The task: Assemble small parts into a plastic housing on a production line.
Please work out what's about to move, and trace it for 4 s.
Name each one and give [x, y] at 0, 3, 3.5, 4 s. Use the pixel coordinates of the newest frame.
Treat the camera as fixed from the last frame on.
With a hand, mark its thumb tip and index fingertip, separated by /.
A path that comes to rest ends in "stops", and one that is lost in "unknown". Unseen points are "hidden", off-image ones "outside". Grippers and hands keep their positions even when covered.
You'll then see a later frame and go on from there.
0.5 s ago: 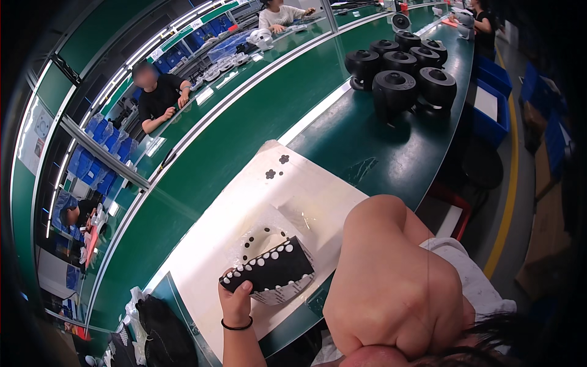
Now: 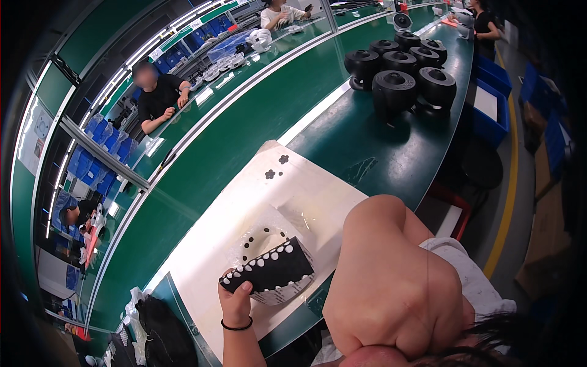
right hand: [458, 362]/[437, 346] [447, 358]/[437, 325] [448, 353]/[436, 323] [448, 360]/[438, 331]

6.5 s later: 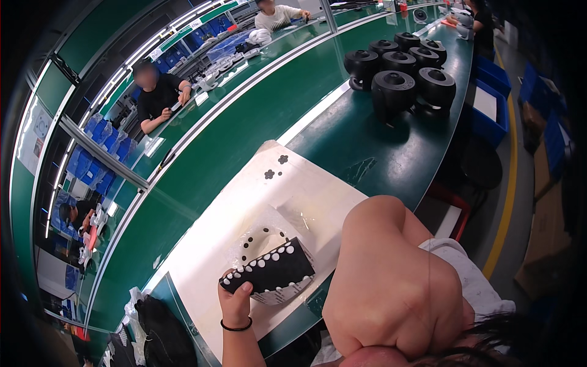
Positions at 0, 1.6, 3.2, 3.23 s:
right hand: [451, 352]/[429, 339] [444, 361]/[432, 335] [451, 359]/[435, 328] [452, 358]/[435, 326]

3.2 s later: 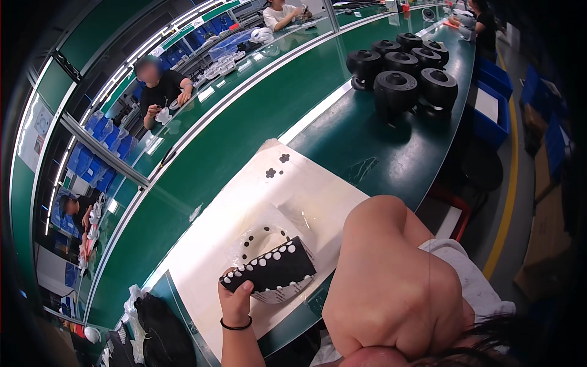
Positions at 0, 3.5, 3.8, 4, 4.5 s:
right hand: [455, 357]/[438, 325] [447, 358]/[438, 333] [446, 358]/[437, 333] outside/[429, 344] [467, 349]/[447, 325]

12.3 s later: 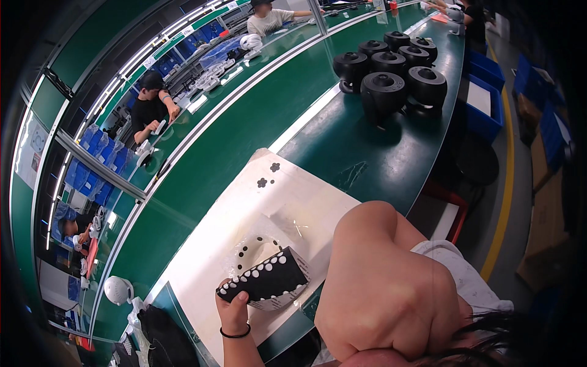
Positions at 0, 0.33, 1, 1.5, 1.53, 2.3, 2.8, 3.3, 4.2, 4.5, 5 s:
black adhesive pad sheet: hidden [266, 281] [266, 281] [267, 281] [267, 281] [271, 280] [268, 279] [271, 276] [276, 274] [275, 272] [271, 268]

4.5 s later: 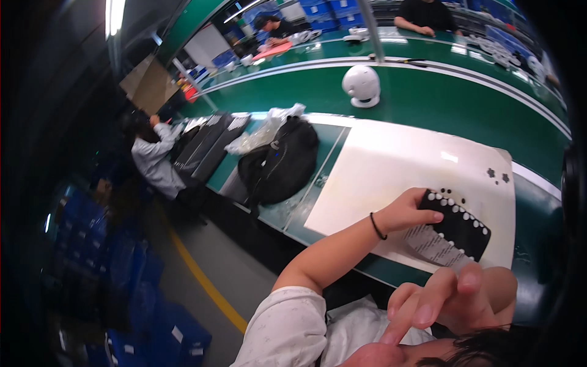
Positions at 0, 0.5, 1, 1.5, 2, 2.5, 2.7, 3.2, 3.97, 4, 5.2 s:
right hand: [491, 336]/[464, 258] [449, 361]/[452, 312] [453, 363]/[444, 326] [465, 360]/[438, 311] [481, 337]/[448, 285] [480, 335]/[441, 291] [471, 328]/[435, 285] [456, 339]/[444, 308] [484, 331]/[452, 292] [481, 329]/[452, 291] [477, 143]/[481, 137]

